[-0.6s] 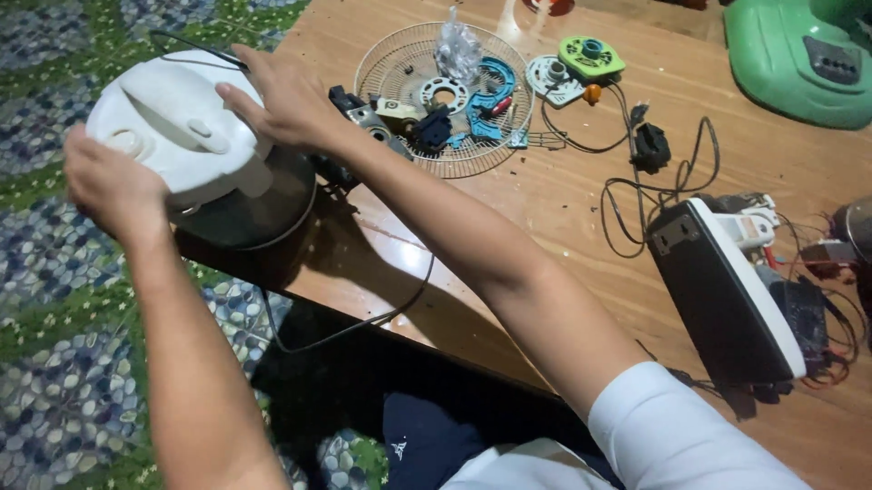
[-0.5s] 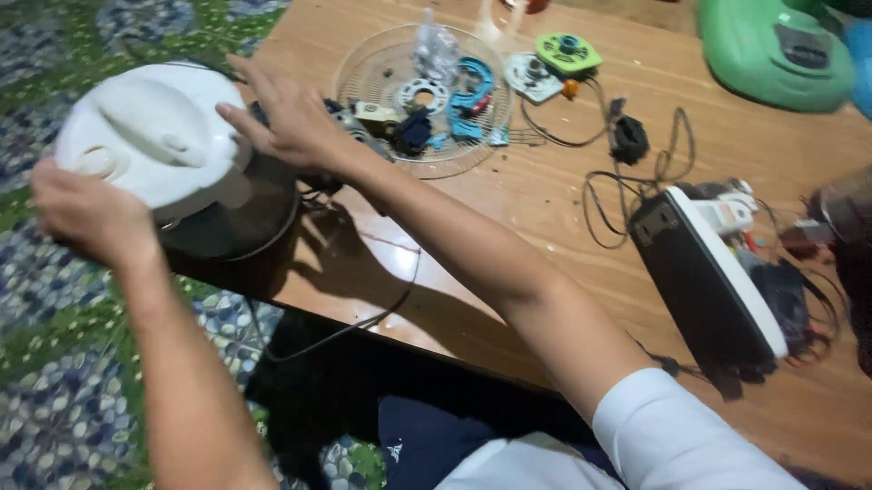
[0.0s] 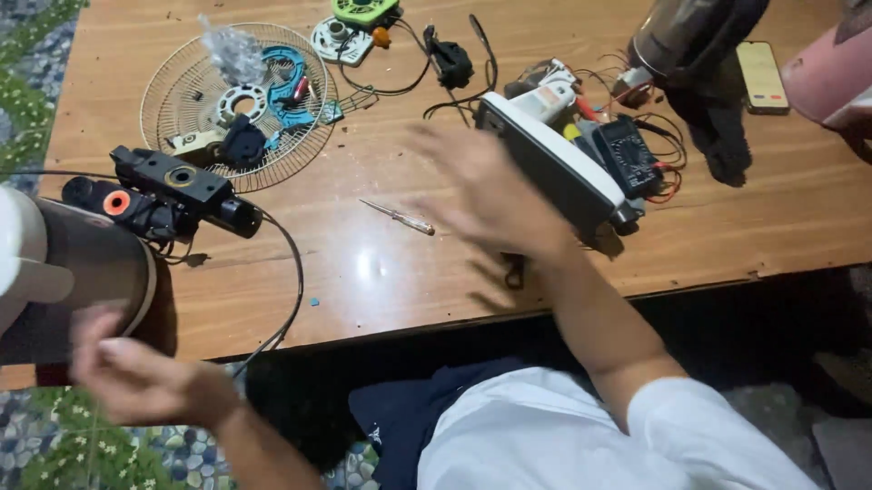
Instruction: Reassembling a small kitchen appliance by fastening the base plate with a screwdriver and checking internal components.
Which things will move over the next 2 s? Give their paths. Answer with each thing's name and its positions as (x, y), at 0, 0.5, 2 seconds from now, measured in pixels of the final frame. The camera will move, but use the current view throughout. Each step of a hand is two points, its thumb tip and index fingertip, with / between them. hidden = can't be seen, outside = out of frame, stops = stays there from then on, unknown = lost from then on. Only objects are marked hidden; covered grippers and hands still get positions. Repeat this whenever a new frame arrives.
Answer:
black and white wall fan base with cord: (552, 161) (582, 158) (365, 267)
left hand: (109, 340)/(112, 315) (342, 301)/(348, 284) (417, 317)/(401, 232)
right hand: (417, 203)/(406, 138) (618, 228)/(638, 187) (467, 310)/(455, 275)

